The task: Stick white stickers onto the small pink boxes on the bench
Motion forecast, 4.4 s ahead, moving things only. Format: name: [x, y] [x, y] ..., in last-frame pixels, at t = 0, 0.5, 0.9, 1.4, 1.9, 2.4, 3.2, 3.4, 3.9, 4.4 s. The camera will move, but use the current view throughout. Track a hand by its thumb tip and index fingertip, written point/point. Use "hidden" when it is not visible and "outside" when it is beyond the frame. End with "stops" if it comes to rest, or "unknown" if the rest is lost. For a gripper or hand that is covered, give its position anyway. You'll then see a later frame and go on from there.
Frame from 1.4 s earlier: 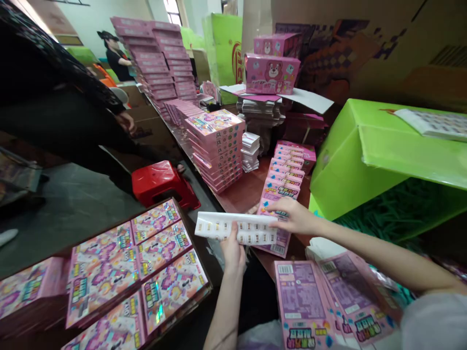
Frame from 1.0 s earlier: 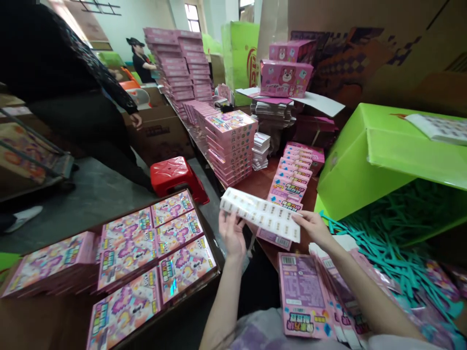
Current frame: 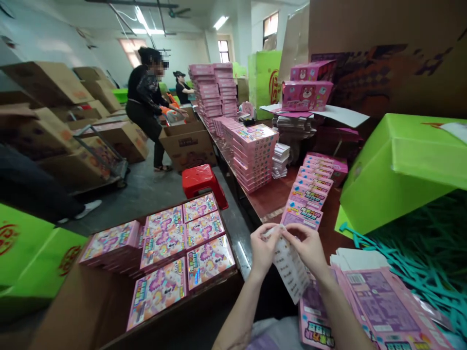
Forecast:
white sticker sheet: [289, 262] [295, 276] [293, 275] [273, 256] [275, 256] [276, 259] [386, 271] [397, 278] [407, 299] [407, 299]
row of small pink boxes: [309, 192] [309, 192] [309, 192] [309, 192] [309, 192] [309, 192] [307, 197] [307, 198] [309, 188] [311, 182]
left hand: [281, 228]/[280, 227] [282, 225]/[281, 229] [271, 219]/[270, 223] [253, 213]/[252, 216] [256, 211]/[254, 215] [256, 212]/[254, 217] [299, 238]/[279, 211] [295, 245]/[278, 212] [299, 223]/[287, 202] [302, 212]/[291, 195]
right hand: [281, 231]/[281, 229] [291, 228]/[289, 228] [309, 212]/[308, 214] [325, 154]/[329, 154] [320, 158]/[322, 156] [322, 158]/[325, 151] [395, 274]/[403, 262] [393, 269]/[410, 257] [304, 219]/[316, 207] [307, 211]/[313, 205]

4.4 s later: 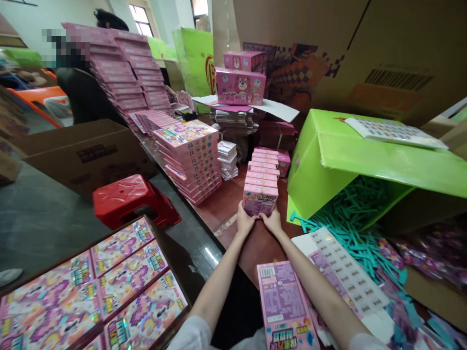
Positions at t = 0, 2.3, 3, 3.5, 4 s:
left hand: [258, 216]/[244, 200] [280, 132]/[271, 133] [269, 161]/[268, 153] [272, 163]/[269, 161] [240, 209]/[260, 214]
right hand: [261, 213]/[267, 205] [260, 212]/[271, 198] [260, 212]/[269, 199] [260, 212]/[269, 200] [291, 183]/[289, 173]

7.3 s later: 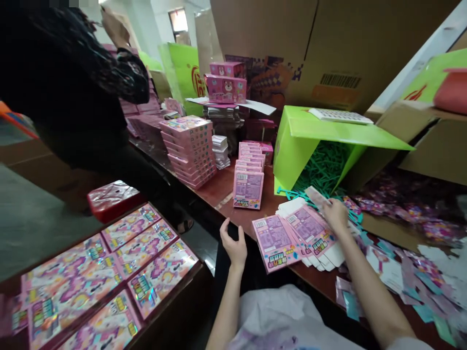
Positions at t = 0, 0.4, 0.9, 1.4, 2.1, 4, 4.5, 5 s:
white sticker sheet: [323, 202] [282, 238] [262, 258] [266, 237] [259, 229] [233, 172] [234, 170] [231, 177]
left hand: [241, 227]/[230, 220] [272, 222]/[271, 219] [238, 227]/[242, 229] [243, 207]/[244, 211] [234, 202]/[236, 205] [234, 154]/[236, 154] [234, 152]/[235, 153] unknown
right hand: [322, 206]/[322, 204] [280, 231]/[277, 226] [247, 227]/[245, 227] [257, 168]/[257, 172] [251, 176]/[250, 174] [264, 150]/[256, 152] [266, 150]/[256, 153] [271, 178]/[262, 177]

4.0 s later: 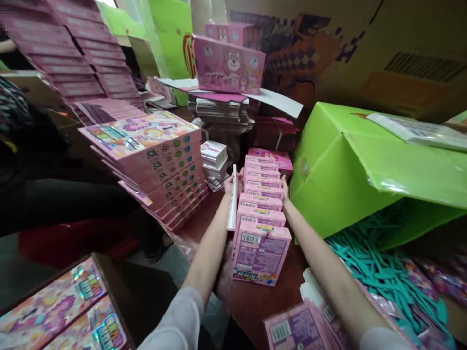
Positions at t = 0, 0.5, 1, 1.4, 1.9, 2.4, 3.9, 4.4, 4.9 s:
white sticker sheet: [233, 198] [234, 198] [230, 221] [223, 254] [255, 334] outside [250, 319] [256, 302] [253, 302]
row of small pink boxes: [261, 214] [261, 215] [261, 219] [264, 236] stops
right hand: [285, 174]/[270, 174] [288, 175]/[271, 174] [302, 239]/[281, 223] [307, 264]/[300, 240] [250, 310]/[246, 293] [259, 307]/[254, 296] [250, 297]/[246, 286] [273, 231]/[271, 234] [267, 204]/[269, 202]

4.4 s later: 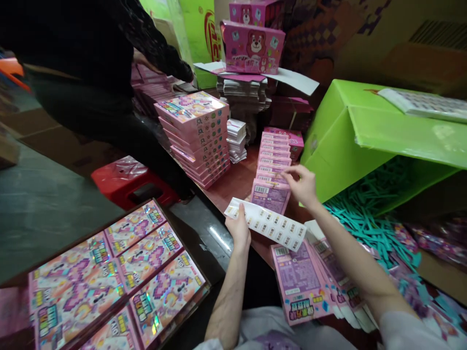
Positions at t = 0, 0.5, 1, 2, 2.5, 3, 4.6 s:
white sticker sheet: [266, 224] [264, 225] [264, 220] [254, 217] [253, 218] [251, 210] [211, 234]
left hand: [243, 202]/[240, 202] [240, 204]/[239, 203] [241, 201]/[239, 201] [241, 201]/[242, 205] [239, 201]/[241, 204] [251, 205]/[243, 202] [218, 226]/[210, 226]
right hand: [280, 176]/[279, 179] [277, 166]/[279, 166] [263, 205]/[262, 201] [277, 157]/[278, 156] [276, 159]/[277, 156] [259, 204]/[256, 199] [450, 30]/outside

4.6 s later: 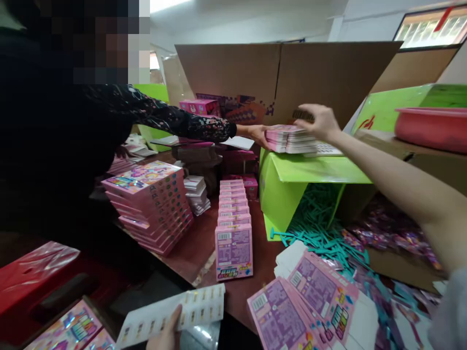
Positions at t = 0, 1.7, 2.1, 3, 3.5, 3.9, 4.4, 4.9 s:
white sticker sheet: [172, 316] [153, 343] [198, 304] [214, 289] [205, 285] [205, 286] [199, 276] [211, 274]
left hand: [182, 300]/[171, 305] [152, 330]/[143, 329] [202, 287]/[197, 281] [206, 274]/[204, 273] [199, 272]/[196, 272] [199, 271]/[195, 272] [203, 266]/[200, 266] [224, 262]/[220, 260]

